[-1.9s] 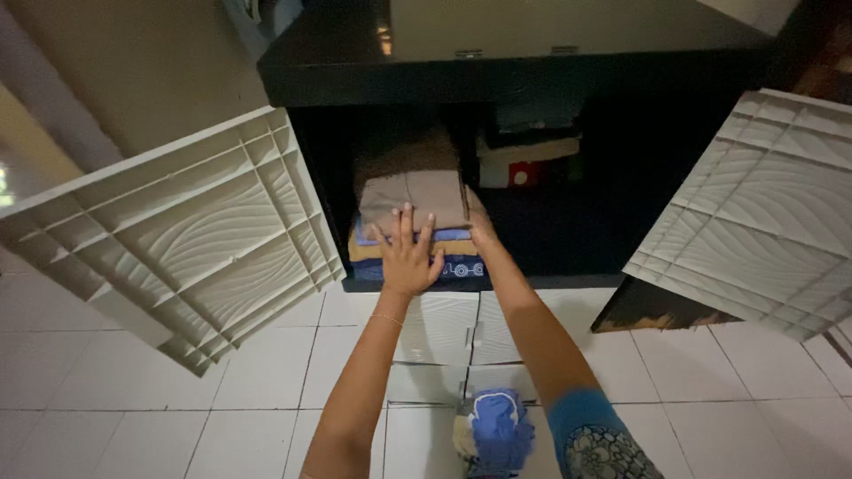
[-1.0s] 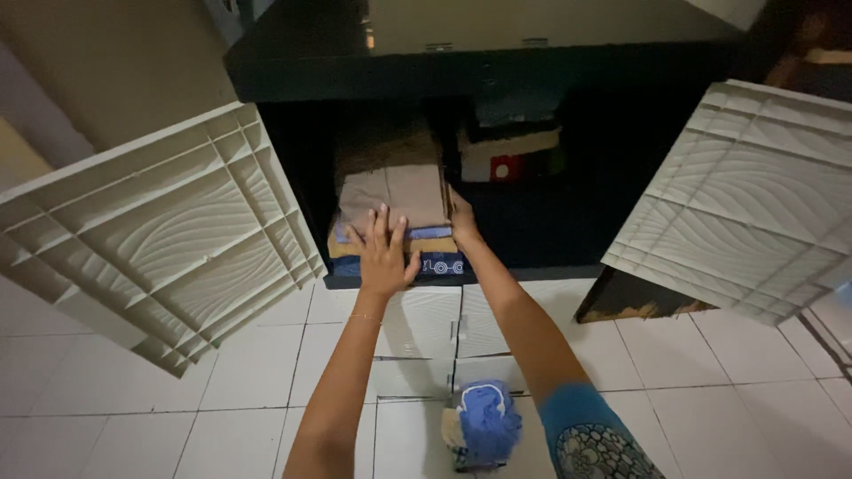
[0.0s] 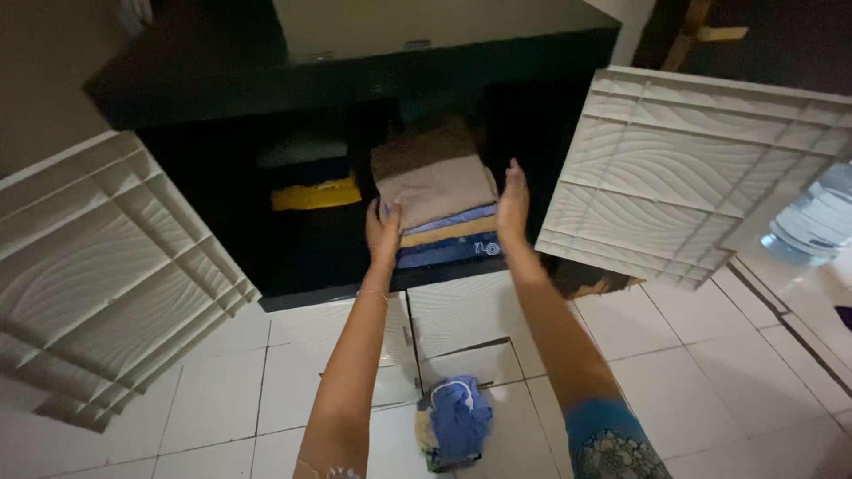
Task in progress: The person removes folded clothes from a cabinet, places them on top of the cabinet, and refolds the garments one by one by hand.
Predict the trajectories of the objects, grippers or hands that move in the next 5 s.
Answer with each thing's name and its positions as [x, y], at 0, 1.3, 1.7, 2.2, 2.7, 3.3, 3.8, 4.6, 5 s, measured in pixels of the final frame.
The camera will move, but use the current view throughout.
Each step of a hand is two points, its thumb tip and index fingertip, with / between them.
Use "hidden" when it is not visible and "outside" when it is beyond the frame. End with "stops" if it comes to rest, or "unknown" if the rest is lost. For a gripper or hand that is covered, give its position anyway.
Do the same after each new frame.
stack of folded tan and navy clothes: [439, 204] [447, 104] stops
stack of folded multicolored clothes: [454, 422] [454, 422] [470, 420] [470, 417] [472, 423] [474, 413] [472, 331] [422, 219] [419, 205]
left hand: [398, 203]/[377, 198] [466, 390]/[456, 356] [430, 402]/[413, 392] [431, 422]/[448, 426] [418, 437]/[449, 431] [443, 444]/[469, 441] [444, 353]/[460, 336] [379, 250]/[408, 248] [379, 241]/[411, 241]
right hand: [511, 173]/[512, 161] [481, 355]/[486, 329] [447, 420]/[447, 395] [447, 425]/[450, 393] [455, 416]/[459, 389] [436, 450]/[441, 397] [428, 393]/[430, 320] [374, 242]/[387, 182] [372, 224]/[387, 167]

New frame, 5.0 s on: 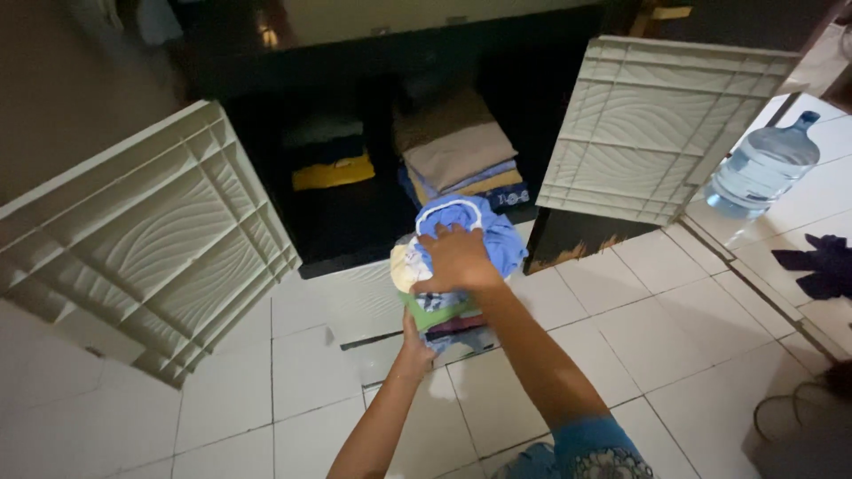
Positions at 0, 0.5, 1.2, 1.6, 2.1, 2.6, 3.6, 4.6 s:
stack of folded multicolored clothes: [455, 269] [437, 225] [450, 179] outside outside outside outside outside
left hand: [411, 294]/[440, 291] [403, 277]/[424, 272] [416, 233]/[440, 230] [404, 105]/[426, 90] outside outside [513, 26]/outside outside
right hand: [418, 294]/[424, 236] [401, 259]/[404, 210] [416, 251]/[399, 183] [414, 128]/[383, 8] outside outside [521, 71]/[498, 63] [506, 59]/[534, 47]

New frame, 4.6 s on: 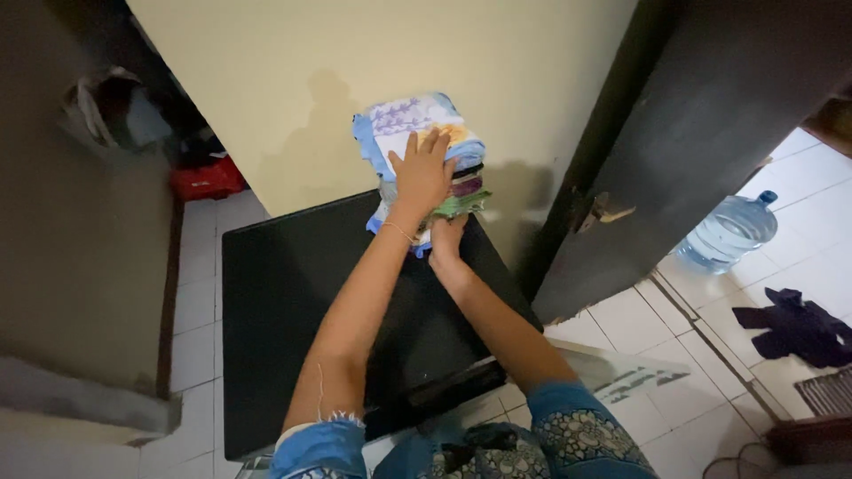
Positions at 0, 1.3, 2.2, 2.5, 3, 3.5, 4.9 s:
stack of folded multicolored clothes: [429, 173] [447, 203] stops
blue and white sea-animal print shirt: [414, 126] [396, 125] [356, 262] [387, 284] [372, 323] [372, 326] [351, 363]
left hand: [455, 163]/[444, 134] [398, 138]/[384, 123] [332, 280]/[338, 270] [310, 326]/[299, 310] [365, 327]/[373, 309] [374, 355]/[368, 321] [254, 412]/[264, 380]
right hand: [432, 203]/[457, 188] [420, 164]/[406, 133] [373, 257]/[367, 246] [397, 282]/[383, 261] [377, 312]/[370, 299] [385, 328]/[371, 312] [404, 331]/[408, 320]

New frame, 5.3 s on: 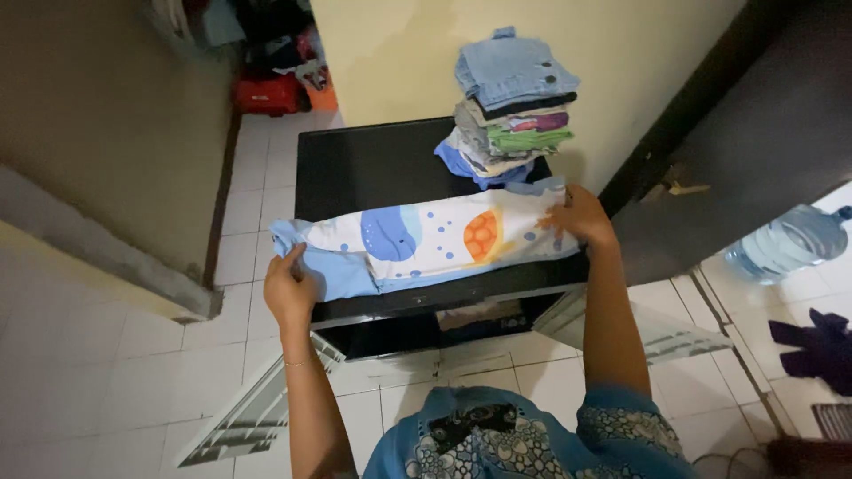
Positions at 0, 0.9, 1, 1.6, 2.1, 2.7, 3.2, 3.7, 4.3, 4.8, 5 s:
blue and white sea-animal print shirt: [429, 241] [440, 242] [440, 242] [440, 242] [444, 250] [449, 245] [449, 241] [442, 227] [453, 231] stops
left hand: [302, 275]/[304, 248] [388, 249]/[372, 224] [385, 249]/[369, 225] [346, 279]/[355, 256] [334, 270]/[332, 247] [361, 257]/[338, 230] [404, 220]/[391, 198] [528, 182]/[546, 170] [538, 179]/[538, 175] [528, 178]/[530, 172] [533, 181]/[539, 170]
right hand: [548, 208]/[551, 201] [480, 238]/[491, 202] [507, 228]/[520, 193] [435, 258]/[436, 222] [375, 272]/[367, 239] [481, 247]/[495, 209] [567, 194]/[564, 176] [571, 193]/[569, 174] [580, 181]/[585, 172] [579, 178]/[584, 179] [580, 181]/[588, 173]

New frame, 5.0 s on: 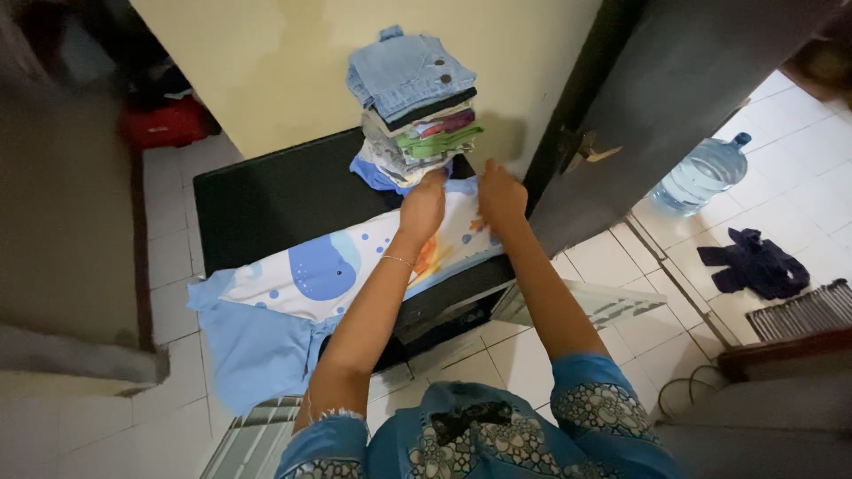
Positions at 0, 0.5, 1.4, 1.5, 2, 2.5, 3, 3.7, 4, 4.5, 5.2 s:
blue and white sea-animal print shirt: [367, 258] [351, 273] [352, 286] [349, 287] [340, 295] [345, 294] [343, 289] [342, 280] [351, 282] [351, 282] [352, 273]
left hand: [439, 187]/[442, 175] [394, 269]/[368, 238] [204, 406]/[196, 395] [207, 405]/[189, 397] [179, 414]/[158, 401] [204, 421]/[183, 419] [180, 386]/[176, 373] [210, 331]/[192, 327] [237, 326]/[213, 291] [306, 321]/[245, 291] [307, 317]/[248, 285]
right hand: [485, 179]/[490, 168] [403, 254]/[422, 211] [286, 376]/[268, 371] [283, 394]/[258, 376] [260, 399]/[228, 387] [279, 422]/[222, 419] [278, 391]/[228, 394] [264, 302]/[248, 265] [268, 309]/[250, 280] [370, 273]/[382, 228] [466, 224]/[484, 223]

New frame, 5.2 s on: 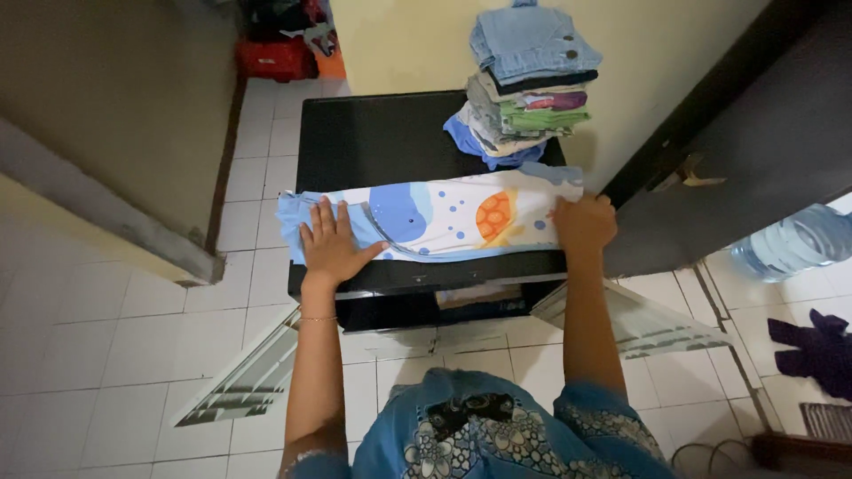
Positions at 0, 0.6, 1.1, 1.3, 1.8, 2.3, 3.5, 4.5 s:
blue and white sea-animal print shirt: [439, 217] [438, 215] [452, 222] [446, 223] [456, 226] [462, 227] [450, 230] [415, 237]
left hand: [386, 247]/[339, 202] [388, 244]/[340, 203] [372, 232]/[354, 204] [378, 243]/[359, 212] [396, 250]/[369, 221] [368, 229]/[341, 198] [335, 239]/[325, 237] [282, 227]/[259, 207]
right hand: [562, 200]/[581, 204] [547, 175]/[543, 176] [489, 149]/[489, 155] [493, 147]/[487, 154] [599, 172]/[588, 170] [579, 182]/[575, 182] [394, 227]/[377, 199] [341, 255]/[334, 227]

